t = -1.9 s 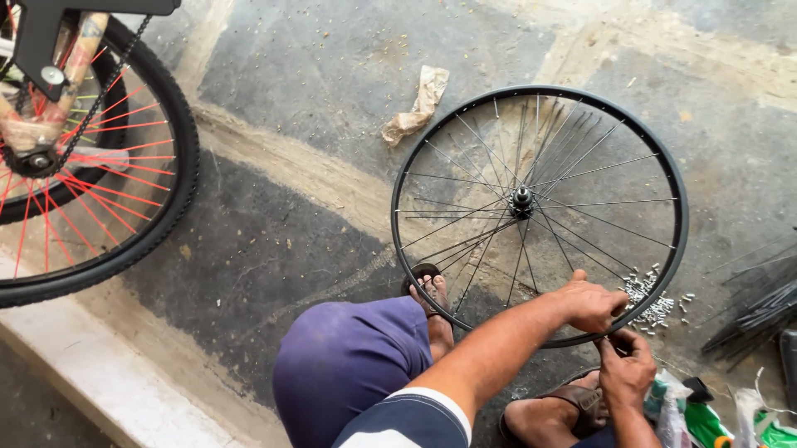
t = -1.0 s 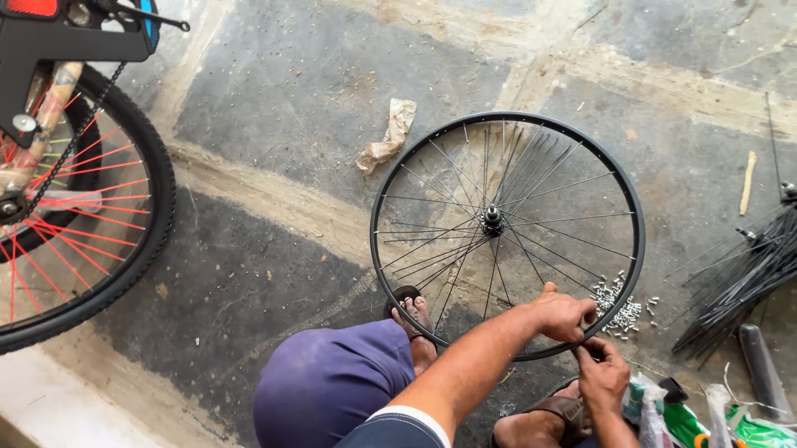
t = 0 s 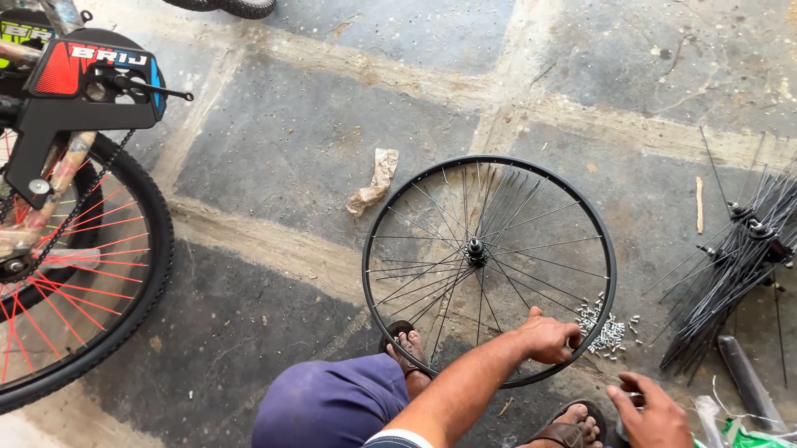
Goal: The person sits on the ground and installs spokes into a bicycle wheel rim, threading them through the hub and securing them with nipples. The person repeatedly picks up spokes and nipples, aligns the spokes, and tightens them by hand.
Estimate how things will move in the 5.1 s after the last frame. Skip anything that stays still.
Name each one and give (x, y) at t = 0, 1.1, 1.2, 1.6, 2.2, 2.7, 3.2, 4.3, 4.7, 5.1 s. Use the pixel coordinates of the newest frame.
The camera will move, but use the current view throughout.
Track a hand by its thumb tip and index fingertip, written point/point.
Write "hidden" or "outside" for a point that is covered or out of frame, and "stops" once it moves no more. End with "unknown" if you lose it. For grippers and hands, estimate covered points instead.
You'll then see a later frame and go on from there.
black spoked bicycle wheel rim with hub: (483, 264) (476, 262) (474, 263) (476, 260) (502, 212) (514, 263) (530, 225) (492, 240) (498, 231) (497, 232)
left hand: (563, 356)/(573, 347) (544, 359)/(553, 348) (542, 359)/(552, 347) (549, 364)/(545, 347) (498, 179)/(493, 163) (509, 198)/(485, 160) (482, 270)/(487, 254) (486, 213)/(487, 212) (480, 197)/(505, 182) (507, 269)/(478, 244)
right hand: (611, 390)/(623, 376) (585, 372)/(598, 361) (583, 372)/(598, 360) (585, 364)/(599, 357) (615, 355)/(631, 340) (525, 321)/(536, 275) (500, 272)/(505, 255) (530, 302)/(535, 304) (503, 314)/(515, 306) (491, 312)/(510, 290)

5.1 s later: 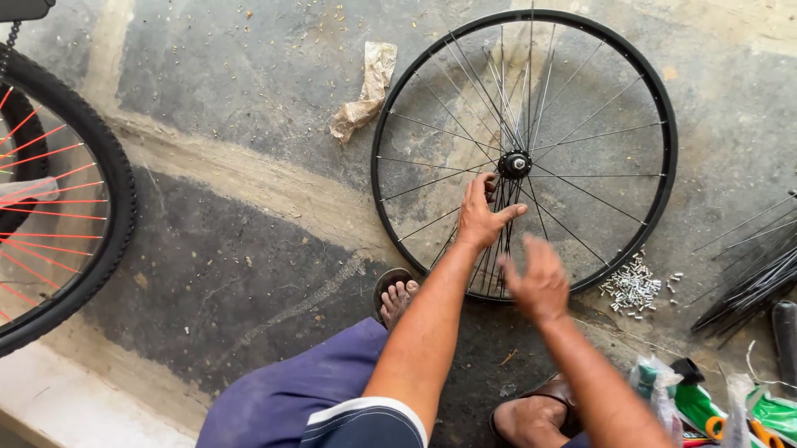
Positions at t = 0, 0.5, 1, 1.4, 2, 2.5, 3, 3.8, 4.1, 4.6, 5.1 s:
left hand: (527, 208)/(495, 173) (515, 210)/(499, 178) (509, 204)/(494, 191) (502, 204)/(499, 201) (497, 202)/(495, 196) (511, 203)/(502, 198) (511, 198)/(501, 200) (505, 197)/(504, 188) (500, 195)/(495, 197) (494, 207)/(488, 197) (532, 239)/(521, 236)
right hand: (502, 258)/(527, 234) (569, 161)/(570, 170) (518, 204)/(533, 189) (509, 197)/(518, 188) (503, 210)/(506, 206) (508, 212)/(509, 211) (511, 210)/(511, 210) (528, 215)/(550, 202) (510, 218)/(520, 208) (506, 222)/(502, 223) (568, 307)/(579, 297)

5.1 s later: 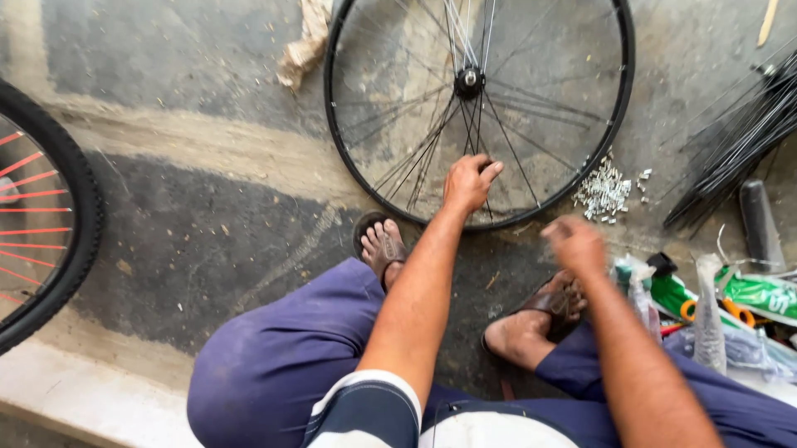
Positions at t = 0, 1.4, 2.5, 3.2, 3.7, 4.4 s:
black spoked bicycle wheel rim with hub: (476, 82) (477, 85) (475, 102) (487, 94) (492, 94) (494, 95)
handful of small silver spoke nipples: hidden (619, 221) (611, 234) (610, 262) stops
left hand: (504, 164)/(493, 164) (520, 207)/(508, 205) (529, 202)/(515, 196) (572, 199)/(555, 192) (580, 200)/(563, 191) (585, 202)/(569, 196)
right hand: (548, 227)/(559, 216) (620, 203)/(624, 197) (622, 215)/(614, 214) (610, 245)/(611, 236) (617, 248)/(620, 238) (613, 243)/(614, 234)

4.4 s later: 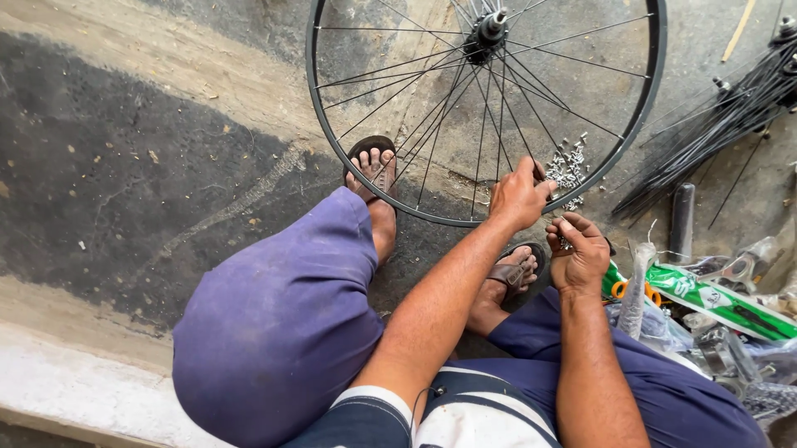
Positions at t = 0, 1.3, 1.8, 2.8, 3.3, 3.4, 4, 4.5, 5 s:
handful of small silver spoke nipples: (564, 241) (559, 217) (549, 205) (534, 210) (527, 216) (525, 217) (522, 217) (522, 217) (526, 222)
left hand: (553, 182)/(538, 174) (546, 183)/(532, 178) (539, 185)/(522, 159) (515, 200)/(516, 196) (518, 194)/(512, 192) (521, 191)/(508, 191) (519, 196)/(511, 195) (516, 193)/(510, 193) (523, 178)/(509, 176)
right hand: (568, 224)/(570, 216) (547, 206)/(552, 200) (533, 200)/(536, 189) (518, 204)/(519, 196) (526, 211)/(521, 199) (526, 210)/(520, 198) (525, 204)/(518, 197) (524, 205)/(517, 199) (530, 211)/(519, 202)

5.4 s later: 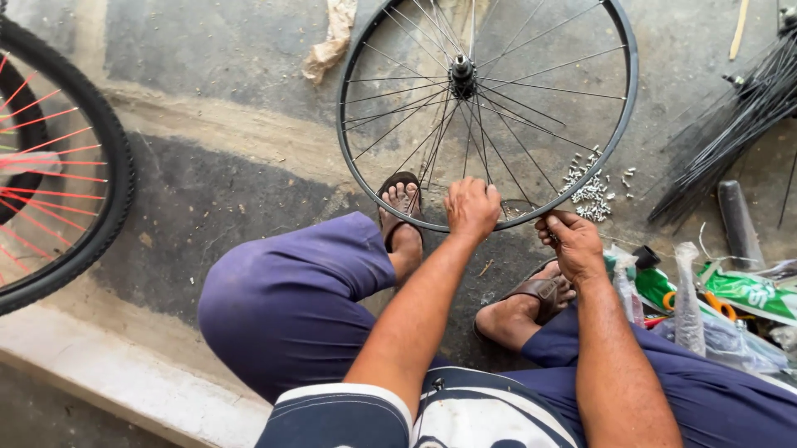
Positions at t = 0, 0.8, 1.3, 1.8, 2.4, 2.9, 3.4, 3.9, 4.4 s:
black spoked bicycle wheel rim with hub: (479, 87) (499, 98) (503, 101) (504, 102) (499, 95) stops
handful of small silver spoke nipples: (553, 236) (591, 256) (567, 256) hidden hidden hidden hidden hidden (559, 239)
left hand: (492, 189)/(484, 191) (555, 208)/(546, 198) (558, 209)/(551, 202) (557, 208)/(551, 204) (551, 222)/(542, 201) (545, 217)/(540, 192) (538, 215)/(528, 192) (541, 220)/(533, 195) (545, 220)/(539, 194)
right hand: (551, 217)/(543, 217) (586, 235)/(593, 233) (569, 251)/(570, 242) (560, 243)/(563, 238) (550, 235)/(553, 232) (539, 234)/(545, 222) (538, 231)/(541, 224) (536, 235)/(542, 225) (539, 238)/(546, 226)

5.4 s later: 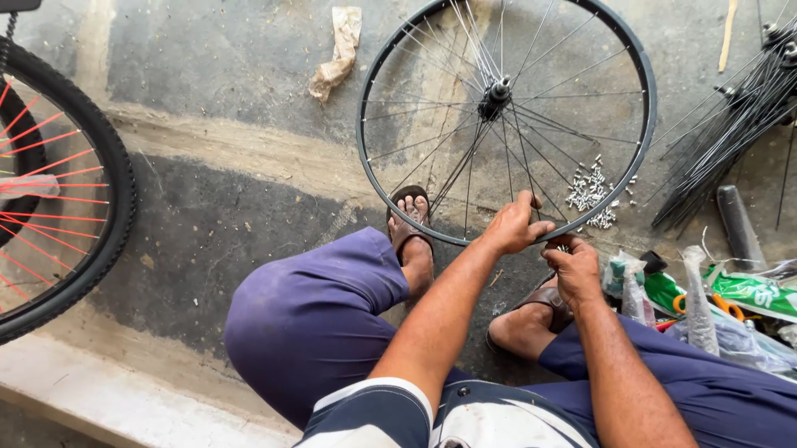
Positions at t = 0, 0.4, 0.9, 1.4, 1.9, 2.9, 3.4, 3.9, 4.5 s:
black spoked bicycle wheel rim with hub: (503, 109) (503, 113) (514, 108) (509, 120) (509, 118) (487, 126) (472, 133) stops
handful of small silver spoke nipples: (562, 250) hidden hidden hidden hidden hidden hidden (591, 280) (587, 269)
left hand: (548, 228)/(533, 203) (537, 187)/(517, 176) (494, 117)/(484, 110) (486, 154)/(487, 153) (508, 153)/(497, 148) (523, 233)/(513, 230) (549, 217)/(541, 220) (552, 223)/(539, 219) (553, 225)/(542, 221)
right hand: (546, 252)/(549, 237) (552, 227)/(552, 236) (550, 229)/(561, 236) (568, 228)/(579, 230) (568, 227)/(578, 229) (570, 219)/(574, 221) (584, 201)/(586, 201) (592, 258)/(589, 254) (591, 248)/(579, 249)

